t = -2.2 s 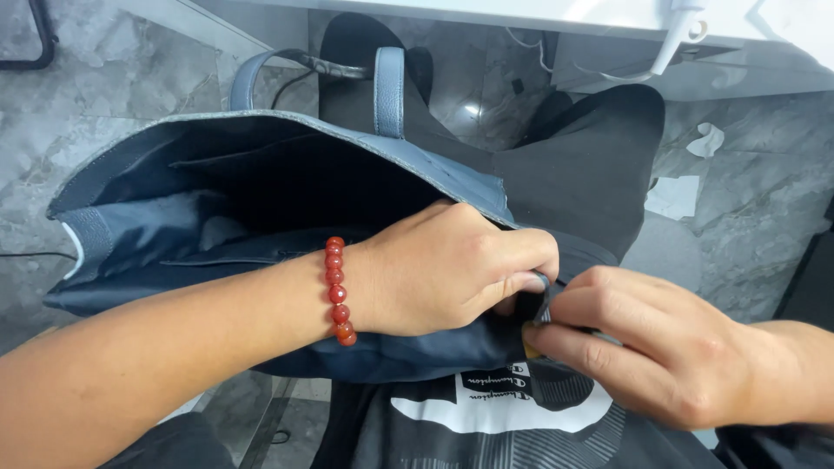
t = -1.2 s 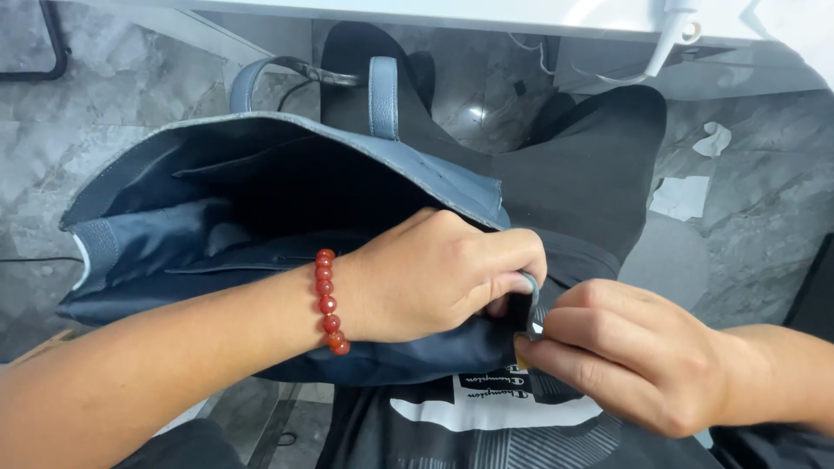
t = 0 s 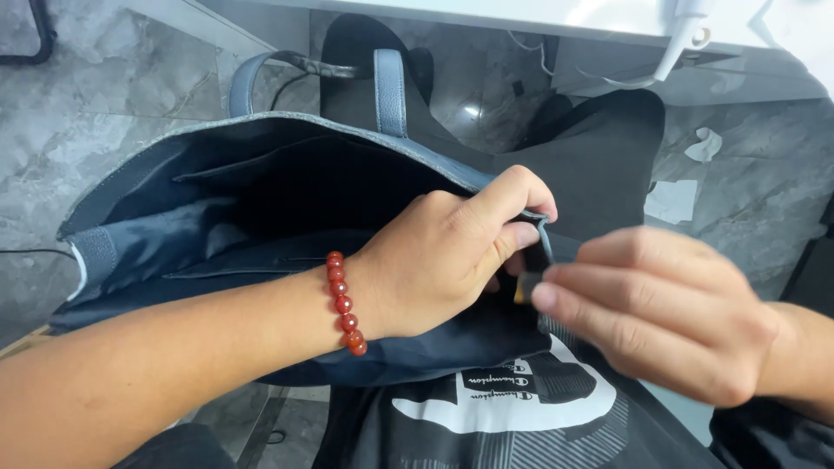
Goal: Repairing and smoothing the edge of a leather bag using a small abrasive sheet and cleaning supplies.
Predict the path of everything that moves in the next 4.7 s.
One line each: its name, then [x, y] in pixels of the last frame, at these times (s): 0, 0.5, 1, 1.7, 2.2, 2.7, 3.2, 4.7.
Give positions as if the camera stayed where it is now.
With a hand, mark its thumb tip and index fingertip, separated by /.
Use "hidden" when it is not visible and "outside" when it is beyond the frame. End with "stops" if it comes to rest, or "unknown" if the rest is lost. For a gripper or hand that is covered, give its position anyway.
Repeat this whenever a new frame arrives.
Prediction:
blue leather tote bag: [297, 240] [300, 242] [302, 242] [303, 249] [310, 247] [310, 252] [305, 249] [319, 245]
small black and yellow abrasive sheet: [528, 288] [546, 286] [547, 282] [538, 284] [549, 230] [528, 262] [524, 272] [540, 262]
left hand: [536, 232]/[544, 214] [536, 236]/[546, 216] [534, 237]/[546, 218] [532, 224]/[535, 218] [528, 225]/[533, 216] [526, 220]/[532, 215] [531, 222]/[527, 212] [525, 211]/[528, 203]
right hand: [542, 296]/[545, 271] [569, 274]/[572, 267] [574, 279]/[575, 258] [555, 274]/[568, 267] [577, 212]/[579, 212] [564, 253]/[560, 245] [552, 270]/[548, 254] [568, 256]/[569, 246]

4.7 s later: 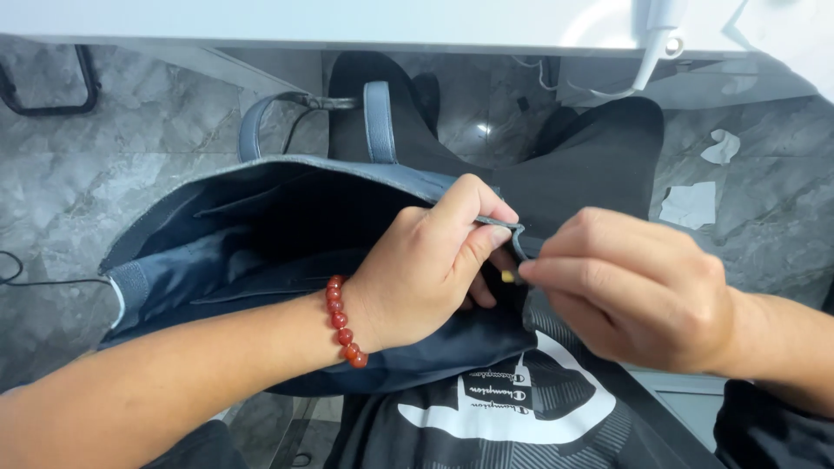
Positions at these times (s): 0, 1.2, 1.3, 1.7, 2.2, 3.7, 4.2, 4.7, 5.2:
blue leather tote bag: [317, 267] [325, 258] [322, 261] [331, 260] [339, 261] [308, 272] [320, 267] [319, 273] [316, 275]
small black and yellow abrasive sheet: [515, 275] [563, 345] [585, 397] [600, 352] [592, 310] [525, 297] [609, 244] [518, 232] [515, 239]
left hand: [502, 228]/[506, 221] [497, 219]/[506, 209] [500, 219]/[506, 210] [500, 228]/[508, 211] [505, 212]/[525, 207] [500, 213]/[513, 218] [500, 205]/[515, 208] [503, 213]/[517, 215] [498, 214]/[517, 226]
right hand: [542, 268]/[537, 259] [561, 331]/[571, 320] [598, 385]/[612, 379] [597, 346]/[626, 342] [598, 307]/[618, 299] [540, 278]/[546, 271] [619, 234]/[643, 226] [542, 228]/[536, 212] [544, 231]/[537, 225]

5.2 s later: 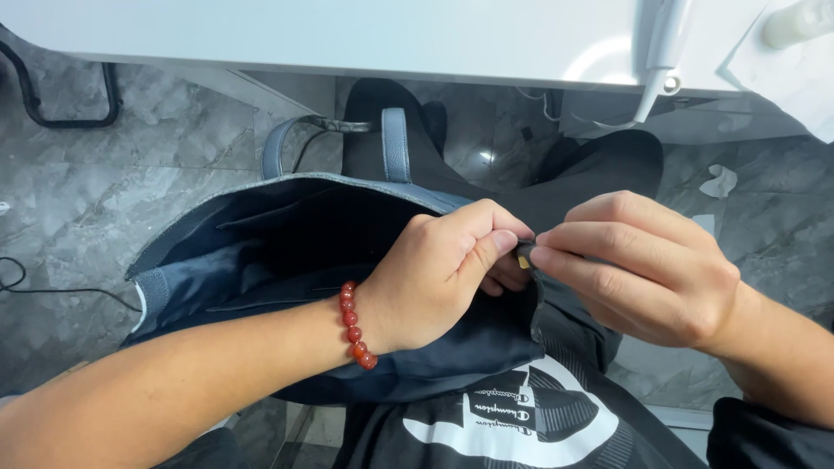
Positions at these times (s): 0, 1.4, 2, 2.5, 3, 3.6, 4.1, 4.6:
small black and yellow abrasive sheet: [526, 255] [531, 313] [532, 311] [540, 279] [525, 296] [522, 280] [524, 248] [515, 253]
right hand: [553, 249]/[547, 243] [552, 309]/[548, 297] [548, 321]/[552, 303] [557, 283]/[566, 276] [546, 300]/[545, 285] [532, 282]/[543, 273] [538, 241]/[547, 229] [533, 243]/[532, 240]

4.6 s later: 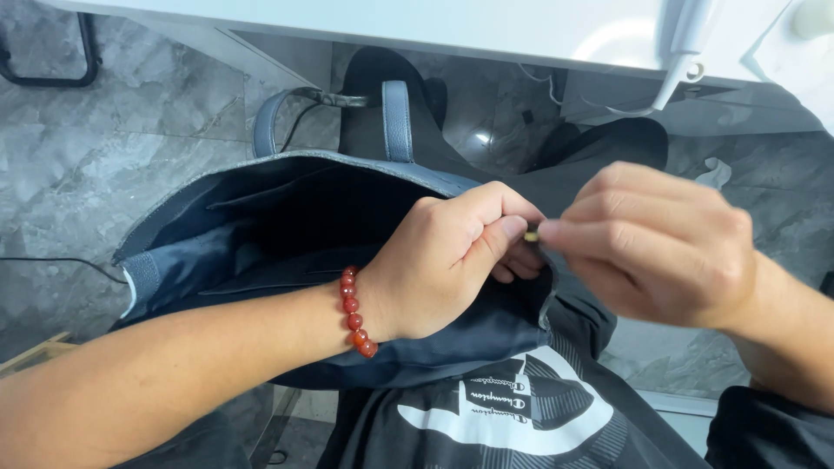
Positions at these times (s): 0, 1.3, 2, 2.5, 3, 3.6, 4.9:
blue leather tote bag: [332, 261] [394, 229] [399, 223] [402, 194] [395, 189] [390, 186] [361, 210]
small black and yellow abrasive sheet: [534, 234] outside outside hidden hidden hidden hidden
left hand: [520, 219]/[536, 230] [550, 255]/[538, 199] [558, 205]/[534, 180] [568, 275]/[584, 145] [560, 269]/[544, 204] [505, 314]/[516, 254] [504, 324]/[487, 271]
right hand: [553, 224]/[555, 221] outside outside [708, 148]/[718, 138] [648, 337]/[597, 273] [698, 199]/[671, 147] outside

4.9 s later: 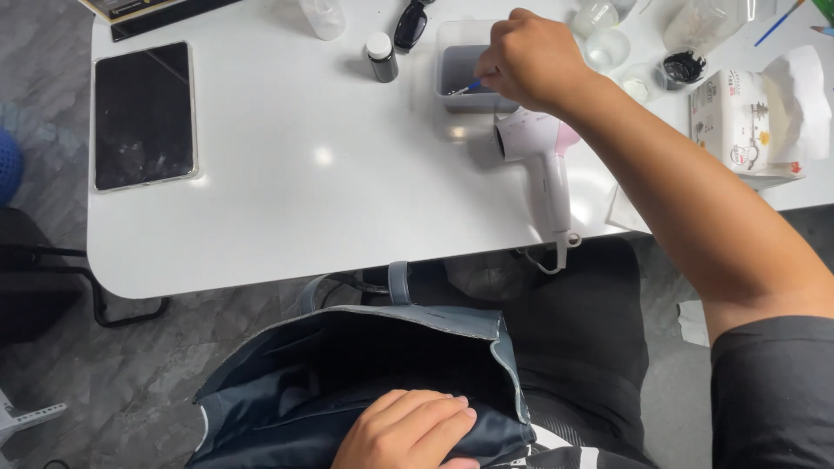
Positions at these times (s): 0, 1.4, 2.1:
thin blue paintbrush: [474, 86] [552, 39] [580, 46]
left hand: outside/[466, 418] [468, 460]/[456, 410] [448, 454]/[445, 394]
right hand: [489, 76]/[483, 70] [549, 1]/[554, 9] [611, 16]/[607, 21]

